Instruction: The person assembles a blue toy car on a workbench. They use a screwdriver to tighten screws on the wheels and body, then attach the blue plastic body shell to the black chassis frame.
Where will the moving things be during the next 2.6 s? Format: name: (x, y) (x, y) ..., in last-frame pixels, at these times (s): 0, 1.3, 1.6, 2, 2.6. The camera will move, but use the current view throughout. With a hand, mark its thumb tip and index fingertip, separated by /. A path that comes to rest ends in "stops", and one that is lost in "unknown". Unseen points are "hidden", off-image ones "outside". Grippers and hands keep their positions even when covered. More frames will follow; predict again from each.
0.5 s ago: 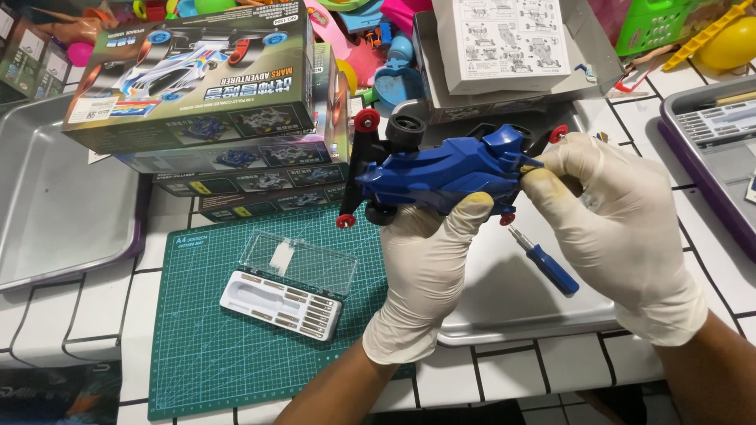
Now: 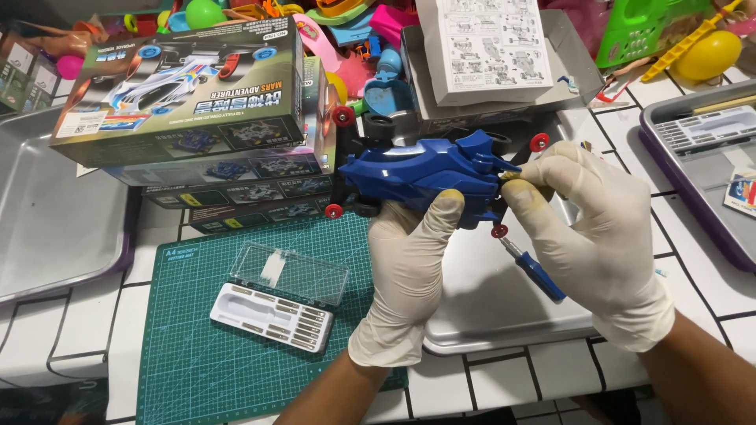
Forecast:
blue toy car with black chassis: (425, 175) (404, 176) (399, 174) (393, 180) (400, 176)
left hand: (456, 191)/(459, 170) (438, 193)/(421, 160) (432, 192)/(413, 156) (433, 195)/(407, 154) (421, 195)/(385, 147)
right hand: (512, 181)/(519, 190) (502, 187)/(525, 195) (494, 186)/(523, 197) (483, 192)/(481, 170) (491, 201)/(477, 171)

